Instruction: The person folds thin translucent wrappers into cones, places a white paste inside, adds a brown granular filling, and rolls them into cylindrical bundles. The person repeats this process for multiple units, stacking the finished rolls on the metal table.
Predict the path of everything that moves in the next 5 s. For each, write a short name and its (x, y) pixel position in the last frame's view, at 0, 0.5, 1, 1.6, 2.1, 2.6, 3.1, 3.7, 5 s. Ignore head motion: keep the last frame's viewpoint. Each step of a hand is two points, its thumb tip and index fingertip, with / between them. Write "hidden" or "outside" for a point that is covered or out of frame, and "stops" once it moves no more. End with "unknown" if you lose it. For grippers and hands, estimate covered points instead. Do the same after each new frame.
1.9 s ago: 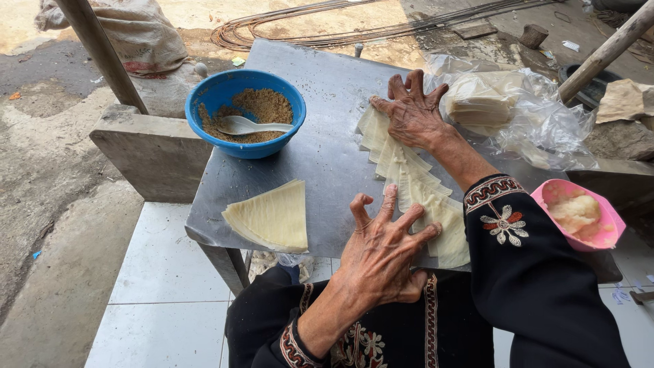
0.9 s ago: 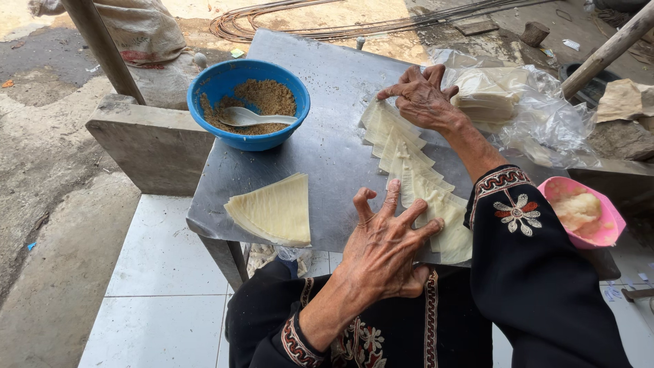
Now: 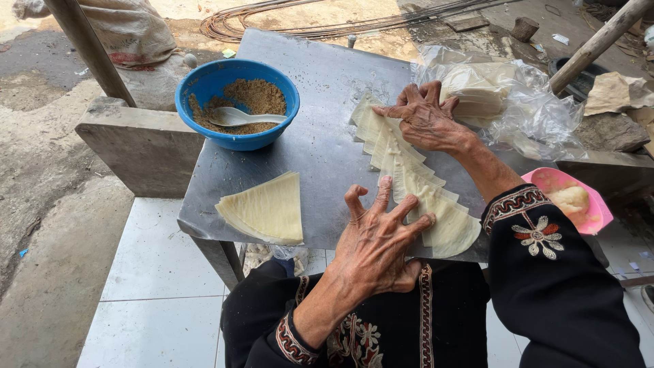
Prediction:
right hand: (410, 125)/(378, 112) (444, 171)/(403, 153) (423, 159)/(388, 142) (440, 165)/(403, 142) (424, 161)/(389, 141) (449, 174)/(412, 152) (439, 178)/(405, 159) (442, 199)/(424, 195) (457, 180)/(427, 158)

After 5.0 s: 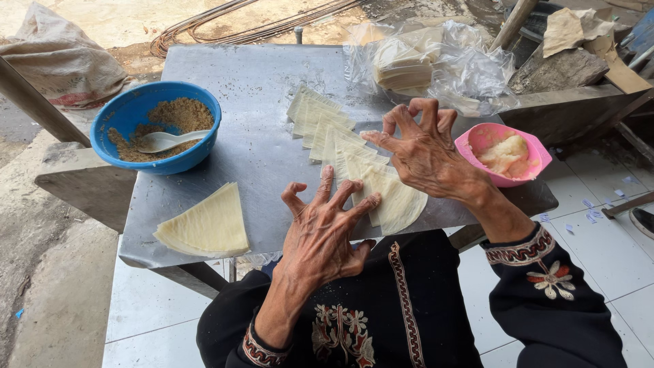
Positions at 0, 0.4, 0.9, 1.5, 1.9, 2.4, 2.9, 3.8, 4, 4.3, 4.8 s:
left hand: (362, 254)/(379, 200) (362, 252)/(378, 200) (363, 251)/(378, 199) (360, 251)/(376, 200) (379, 239)/(371, 201) (365, 221)/(369, 201) stops
right hand: (402, 153)/(366, 138) (424, 196)/(393, 190) (405, 188)/(389, 179) (438, 186)/(426, 181) (532, 217)/(548, 210) (409, 257)/(413, 229) (398, 253)/(401, 223) (415, 205)/(403, 165) (415, 209)/(403, 166) (415, 210)/(403, 167) (405, 217)/(388, 174)

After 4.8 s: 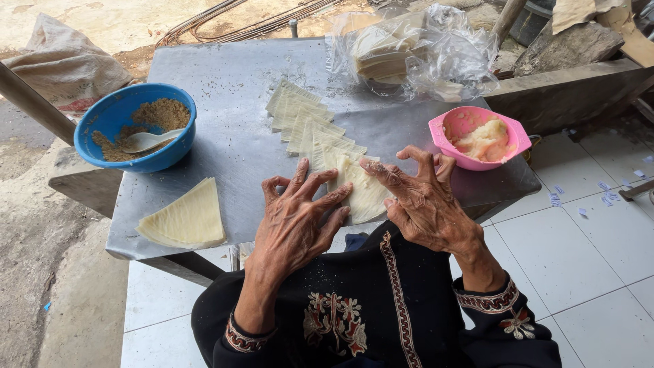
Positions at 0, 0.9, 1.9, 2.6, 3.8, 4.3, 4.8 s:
blue plastic bowl: (135, 127) (135, 127) (135, 127) (135, 127) (173, 140) stops
white plastic spoon: (152, 140) (152, 140) (152, 140) (152, 140) (186, 147) (178, 136) (179, 86)
left hand: (344, 213)/(350, 191) (345, 215)/(343, 191) (335, 256)/(310, 215) (160, 195)/(87, 173) (195, 188)/(182, 175) (197, 187)/(185, 177) (199, 186)/(189, 180)
right hand: (387, 203)/(364, 160) (397, 203)/(380, 155) (531, 272)/(497, 256) (265, 177)/(252, 163) (219, 155)/(225, 142) (209, 130)/(203, 123) (213, 87)/(201, 83)

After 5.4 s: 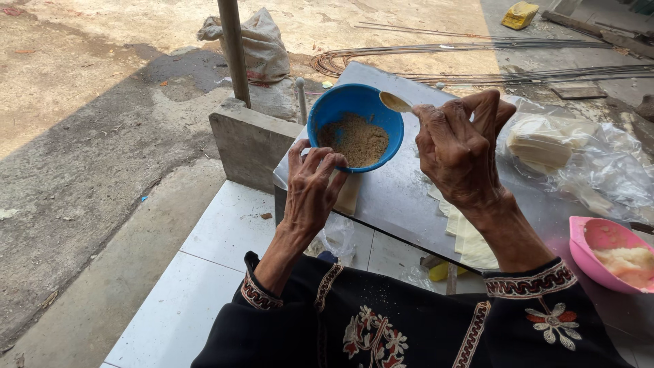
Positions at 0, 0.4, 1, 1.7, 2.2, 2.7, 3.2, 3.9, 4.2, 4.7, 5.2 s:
blue plastic bowl: (356, 128) (357, 128) (362, 130) (370, 131) (374, 131) (363, 114) stops
white plastic spoon: (409, 107) (394, 135) (395, 148) (398, 157) (428, 148) (544, 243) (533, 251) (542, 233) (450, 128) (381, 136) (381, 136)
left hand: (343, 176)/(342, 164) (346, 175)/(347, 163) (349, 175)/(351, 164) (350, 175)/(354, 163) (353, 171)/(354, 157) (345, 155)/(348, 108) (453, 270)/(455, 252) (446, 263)/(462, 255) (444, 258)/(472, 251) (455, 264)/(473, 250) (449, 264)/(470, 252)
right hand: (421, 121)/(416, 110) (405, 135)/(401, 132) (413, 144)/(404, 145) (414, 148)/(406, 150) (465, 146)/(455, 148) (590, 250)/(574, 243) (566, 261)/(559, 251) (577, 260)/(572, 247) (469, 130)/(470, 128) (424, 163)/(426, 125) (501, 255)/(509, 250)

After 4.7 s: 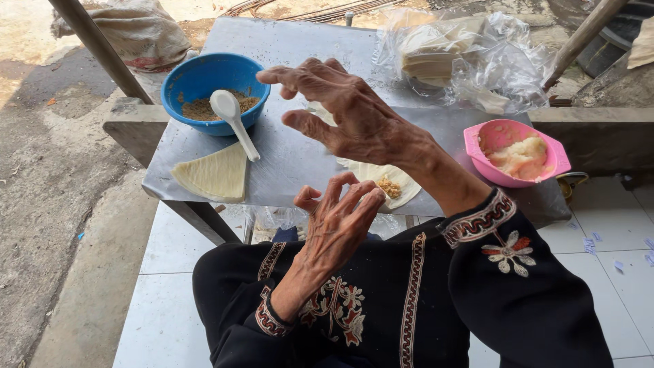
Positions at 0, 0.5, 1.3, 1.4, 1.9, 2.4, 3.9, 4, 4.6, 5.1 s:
thin translucent wrapper: (388, 185) (386, 182) (381, 175) (381, 174) (378, 171) (380, 162) (380, 158) stops
left hand: (374, 208)/(382, 191) (370, 211)/(382, 193) (382, 209)/(385, 200) (376, 206)/(384, 193) (384, 199)/(385, 190) (377, 187)/(381, 180) (377, 186)/(384, 169) (373, 185)/(375, 171) (369, 184)/(377, 171) (363, 180)/(369, 171)
right hand: (287, 124)/(269, 81) (415, 184)/(421, 176) (408, 202)/(396, 184) (402, 211)/(397, 189) (398, 189)/(393, 180) (394, 181)/(391, 170) (395, 179)/(387, 173) (395, 174)/(388, 169) (392, 179)/(385, 168) (393, 177)/(385, 164)

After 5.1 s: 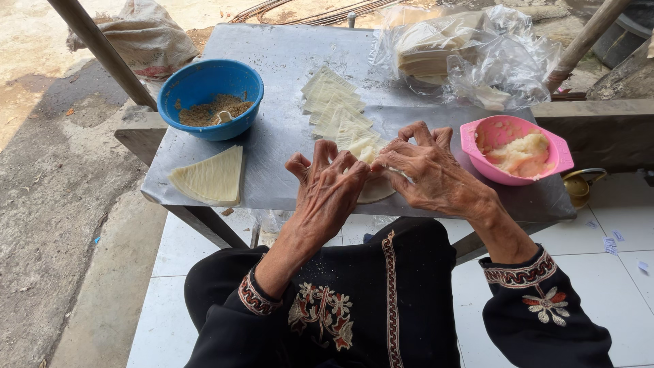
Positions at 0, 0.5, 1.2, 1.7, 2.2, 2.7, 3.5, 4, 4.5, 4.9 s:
white plastic spoon: (223, 117) (223, 117) (223, 117) (223, 117) (223, 117) (223, 117) (223, 117) (211, 128) (242, 105) (263, 86)
thin translucent wrapper: (369, 157) (367, 155) (369, 154) (365, 153) (366, 152) (360, 138) (257, 172) stops
left hand: (356, 183)/(362, 174) (359, 177)/(362, 169) (352, 179)/(368, 167) (343, 183)/(364, 161) (338, 187)/(357, 158) (341, 184)/(356, 139) (274, 178)/(238, 158) (202, 171)/(170, 163) (199, 171)/(176, 163) (237, 174)/(214, 163)
right hand: (385, 179)/(377, 166) (381, 167)/(376, 160) (383, 165)/(375, 156) (394, 171)/(363, 155) (397, 171)/(370, 141) (370, 147)/(370, 135) (275, 158)/(265, 145) (206, 130)/(206, 123) (258, 77)/(255, 84) (288, 60)/(285, 63)

